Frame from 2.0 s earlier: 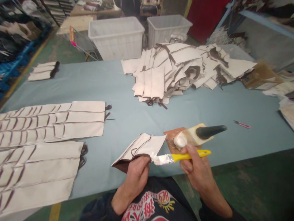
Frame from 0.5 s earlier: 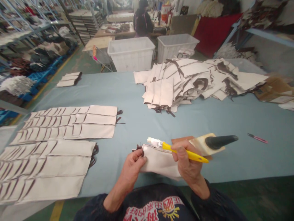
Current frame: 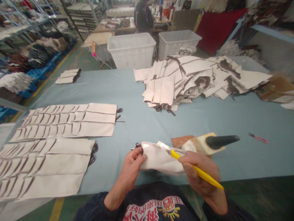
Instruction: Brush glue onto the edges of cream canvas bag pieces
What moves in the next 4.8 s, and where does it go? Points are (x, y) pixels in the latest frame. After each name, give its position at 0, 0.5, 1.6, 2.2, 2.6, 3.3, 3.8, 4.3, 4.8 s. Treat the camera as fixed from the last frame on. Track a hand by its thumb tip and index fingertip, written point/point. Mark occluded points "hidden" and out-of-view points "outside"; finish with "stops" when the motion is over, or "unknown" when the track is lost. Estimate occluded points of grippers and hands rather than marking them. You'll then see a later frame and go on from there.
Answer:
yellow-handled glue brush: (185, 162) (167, 170) (181, 158) (177, 162) (176, 162) (160, 148) (164, 151) (178, 149) (164, 143)
cream canvas bag piece with brown lining: (160, 158) (163, 156) (143, 149) (143, 149) (143, 149) (138, 156) (140, 152) (141, 145) (149, 161)
left hand: (149, 156)/(152, 151) (154, 157)/(156, 153) (148, 165)/(156, 166) (148, 167)/(156, 167) (149, 169)/(156, 168) (142, 171)/(145, 162) (137, 162)/(139, 161) (137, 155)/(140, 151) (145, 171)/(146, 143)
right hand: (182, 159)/(178, 166) (168, 173)/(162, 174) (177, 148)/(177, 161) (172, 149)/(173, 165) (173, 148)/(174, 164) (160, 143)/(158, 147) (164, 145)/(161, 152) (181, 144)/(174, 146) (159, 146)/(155, 141)

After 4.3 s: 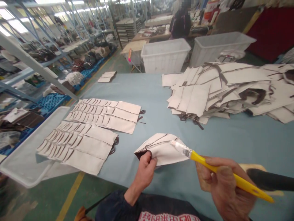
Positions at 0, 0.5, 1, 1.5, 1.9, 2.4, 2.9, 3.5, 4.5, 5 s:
yellow-handled glue brush: (214, 169) (191, 155) (201, 155) (199, 152) (219, 154) (193, 149) (220, 158) (197, 172) (181, 175) (215, 171)
cream canvas bag piece with brown lining: (162, 149) (170, 169) (176, 171) (173, 162) (178, 158) (170, 157) (178, 158) (170, 154) (171, 158) (159, 149)
left hand: (157, 158)/(160, 156) (164, 177)/(167, 149) (174, 172)/(176, 151) (175, 147)/(175, 156) (166, 153)/(163, 158) (175, 161)/(175, 166) (170, 154)/(175, 152) (167, 158)/(175, 149) (164, 163)/(173, 155) (158, 164)/(163, 171)
right hand: (219, 164)/(206, 163) (184, 156)/(179, 150) (189, 159)/(187, 156) (190, 159)/(190, 163) (201, 159)/(206, 166) (185, 157)/(185, 161) (218, 166)/(203, 148) (192, 173)/(185, 170) (182, 175)/(175, 175) (210, 161)/(200, 168)

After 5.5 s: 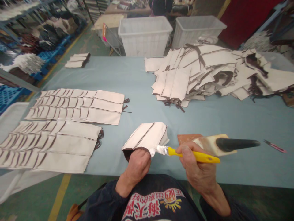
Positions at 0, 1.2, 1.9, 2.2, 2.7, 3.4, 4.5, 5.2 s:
yellow-handled glue brush: hidden (165, 137) (173, 139) (172, 141) (175, 148) (171, 146) (182, 151) (198, 136)
cream canvas bag piece with brown lining: (146, 139) (147, 145) (152, 144) (153, 148) (153, 159) (150, 154) (152, 135) (153, 135)
left hand: (147, 156)/(150, 162) (146, 145)/(145, 141) (144, 144)/(147, 137) (152, 151)/(157, 142) (150, 155)/(156, 147) (148, 149)/(154, 145) (149, 149)/(154, 154) (150, 149)/(155, 155)

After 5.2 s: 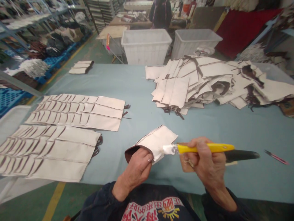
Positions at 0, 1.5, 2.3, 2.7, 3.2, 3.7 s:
yellow-handled glue brush: (197, 148) (193, 150) (182, 156) (174, 151) (197, 156) (186, 161)
cream canvas bag piece with brown lining: (153, 144) (160, 156) (159, 162) (155, 161) (155, 145) (151, 141)
left hand: (149, 159)/(154, 166) (152, 154)/(158, 152) (147, 161)/(153, 158) (148, 159)/(152, 158) (149, 164)/(155, 170) (149, 163)/(154, 167)
right hand: (193, 140)/(184, 149) (187, 144)/(179, 148) (173, 148)/(167, 151) (170, 148)/(165, 152) (190, 149)/(181, 153) (180, 156)/(175, 164)

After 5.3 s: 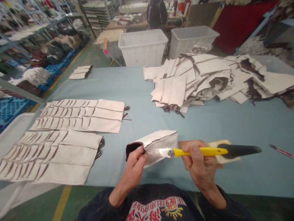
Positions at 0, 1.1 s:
yellow-handled glue brush: (191, 152) (202, 154)
cream canvas bag piece with brown lining: (154, 147) (164, 161)
left hand: (146, 155)/(150, 156) (147, 162)/(153, 156)
right hand: (192, 144)/(183, 153) (196, 149)/(186, 151)

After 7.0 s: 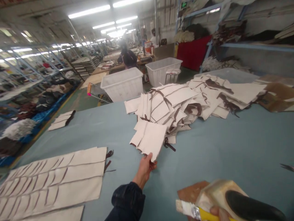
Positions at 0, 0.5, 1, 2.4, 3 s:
cream canvas bag piece with brown lining: (149, 138) outside outside outside outside
left hand: (153, 152)/(153, 157) outside (124, 205)/(123, 203) outside outside

